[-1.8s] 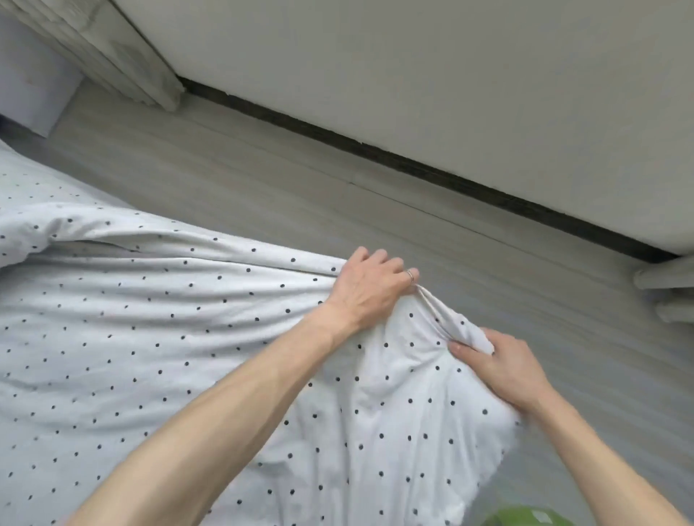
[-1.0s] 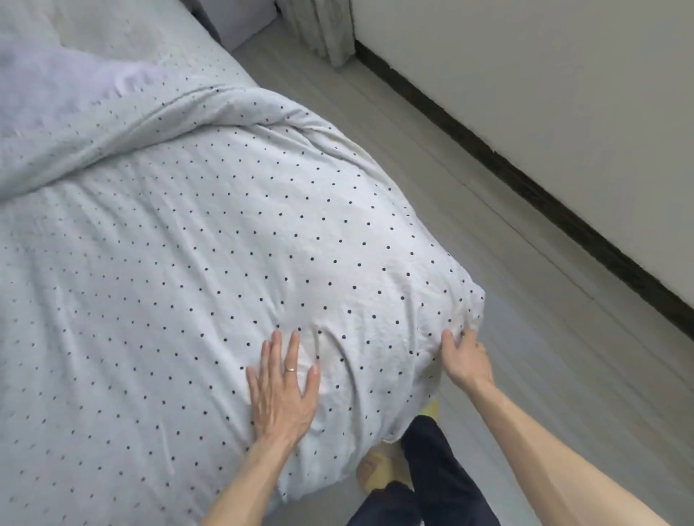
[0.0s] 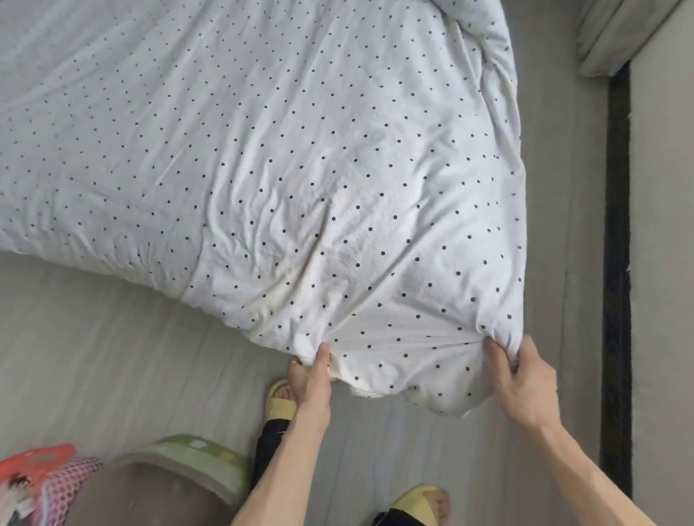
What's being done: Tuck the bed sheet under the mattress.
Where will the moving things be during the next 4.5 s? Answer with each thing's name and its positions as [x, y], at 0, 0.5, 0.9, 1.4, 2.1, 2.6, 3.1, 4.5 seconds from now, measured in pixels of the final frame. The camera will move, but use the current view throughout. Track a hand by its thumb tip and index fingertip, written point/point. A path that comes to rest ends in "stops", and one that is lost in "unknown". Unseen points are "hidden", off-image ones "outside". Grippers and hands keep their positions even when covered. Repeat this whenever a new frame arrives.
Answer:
white polka-dot duvet with lilac underside: [271, 152] [280, 168] [240, 106] [240, 106] [240, 106] [240, 106] [238, 74] outside
left hand: [327, 347]/[315, 348] [377, 366]/[348, 359] [389, 239]/[375, 200] [363, 158]/[353, 136] [377, 95]/[366, 80] [462, 14]/[442, 27] outside outside
right hand: [492, 340]/[508, 366] [539, 367]/[540, 381] [464, 254]/[482, 230] [474, 174]/[486, 171] [501, 88]/[498, 90] outside outside outside

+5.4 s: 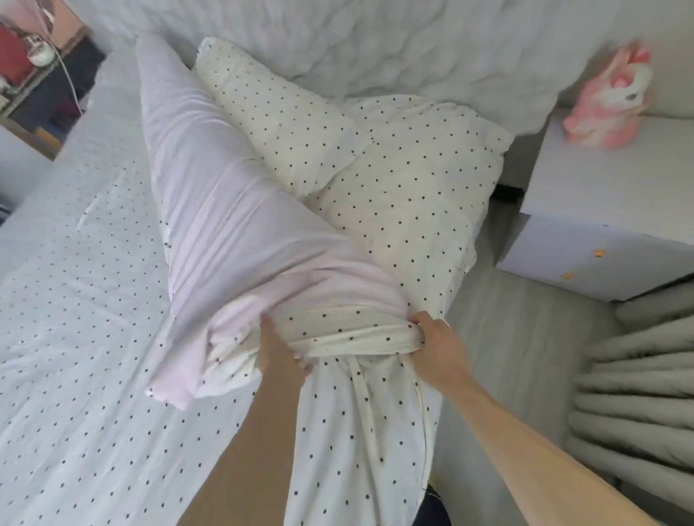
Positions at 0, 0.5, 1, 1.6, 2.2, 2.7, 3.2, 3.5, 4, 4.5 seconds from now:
white polka-dot duvet with lilac underside: [163, 336] [133, 349] [268, 215] [305, 130] [290, 87] [305, 60] outside [334, 77] [171, 304] [171, 304]
left hand: [270, 306]/[278, 332] [228, 291]/[231, 283] [531, 112]/[493, 110] [449, 131]/[446, 120] [419, 97]/[400, 96] [435, 60]/[417, 78] outside [455, 59]/[438, 56] [321, 116]/[304, 104] [238, 140]/[224, 139]
right hand: [414, 346]/[409, 325] [324, 356]/[324, 282] [523, 227]/[514, 224] [511, 153]/[517, 155] [469, 134]/[475, 131] [479, 86]/[482, 93] outside [520, 98]/[516, 93] [393, 116]/[378, 98] [262, 103]/[247, 83]

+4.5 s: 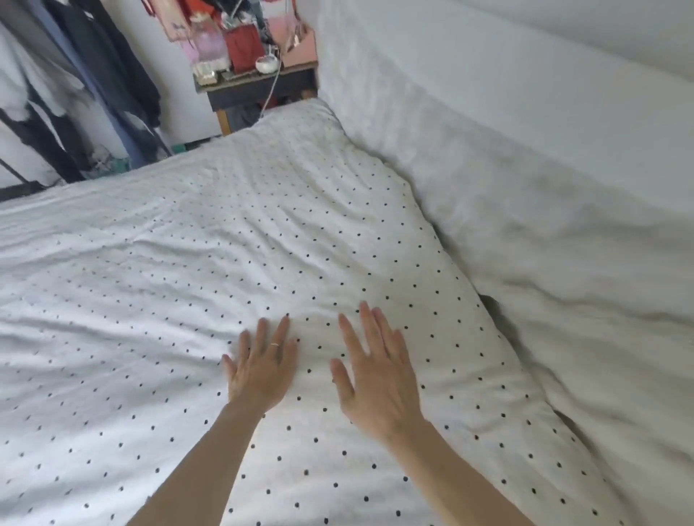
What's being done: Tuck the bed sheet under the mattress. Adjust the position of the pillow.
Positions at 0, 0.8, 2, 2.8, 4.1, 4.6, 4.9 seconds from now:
white polka-dot duvet with lilac underside: [163, 314] [163, 314] outside hidden outside outside outside
left hand: [290, 341]/[284, 316] outside/[294, 485] unknown
right hand: [334, 357]/[341, 314] outside/[383, 461] outside unknown

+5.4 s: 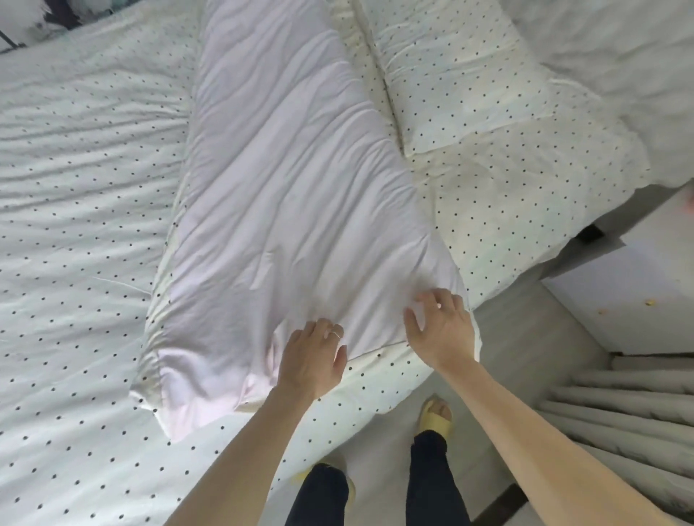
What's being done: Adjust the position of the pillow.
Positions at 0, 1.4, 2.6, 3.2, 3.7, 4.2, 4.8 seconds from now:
cream polka-dot pillow: [455, 67] [455, 67] [443, 71] [406, 100] [406, 100] [397, 78] [402, 59]
left hand: [342, 350]/[338, 337] [436, 74]/[420, 76] [451, 18]/[430, 66] [468, 34]/[439, 28] [400, 1]/outside outside outside
right hand: [408, 309]/[416, 298] [558, 29]/[555, 18] outside [504, 11]/outside outside outside outside

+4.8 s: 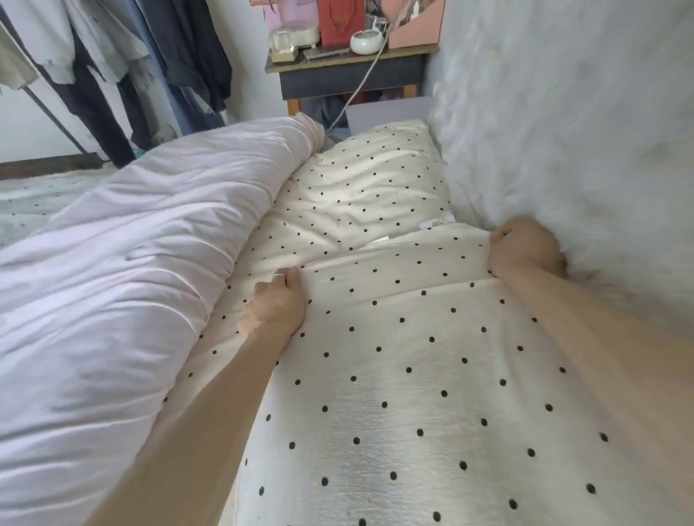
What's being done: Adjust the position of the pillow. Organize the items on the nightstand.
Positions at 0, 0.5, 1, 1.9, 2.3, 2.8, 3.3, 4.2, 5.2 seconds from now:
cream polka-dot pillow: [407, 385] [402, 384] [396, 424] [451, 524] [454, 468] [455, 433] stops
left hand: [287, 269]/[288, 274] [281, 266]/[283, 264] [289, 260]/[277, 247] outside outside outside unknown
right hand: [500, 232]/[500, 239] [479, 226]/[478, 226] [432, 340]/[452, 294] outside outside outside unknown

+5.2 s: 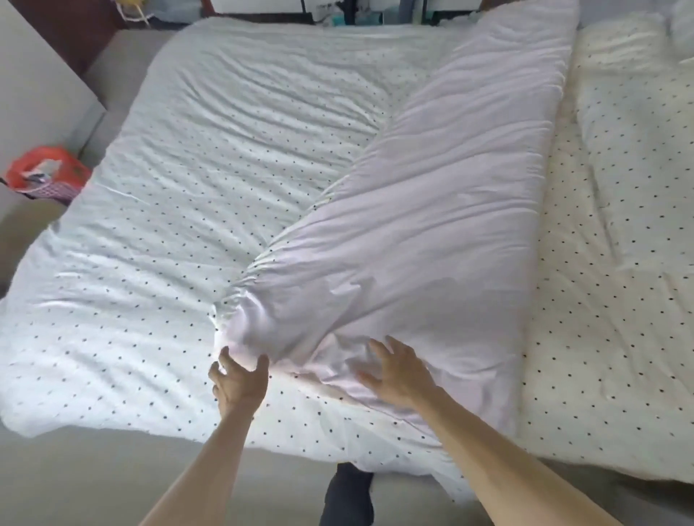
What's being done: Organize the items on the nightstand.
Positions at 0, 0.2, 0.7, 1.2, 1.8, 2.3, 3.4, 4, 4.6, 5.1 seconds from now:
white polka-dot duvet with lilac underside: [293, 228] [283, 230] [290, 215] [507, 261] outside outside outside [693, 150] [650, 91] [644, 89]
left hand: [265, 357]/[227, 351] [231, 330]/[191, 337] [390, 316]/[386, 312] outside outside outside outside outside outside/[653, 92] outside
right hand: [356, 374]/[371, 336] [348, 407]/[350, 353] [403, 394]/[443, 348] outside outside outside outside outside outside outside

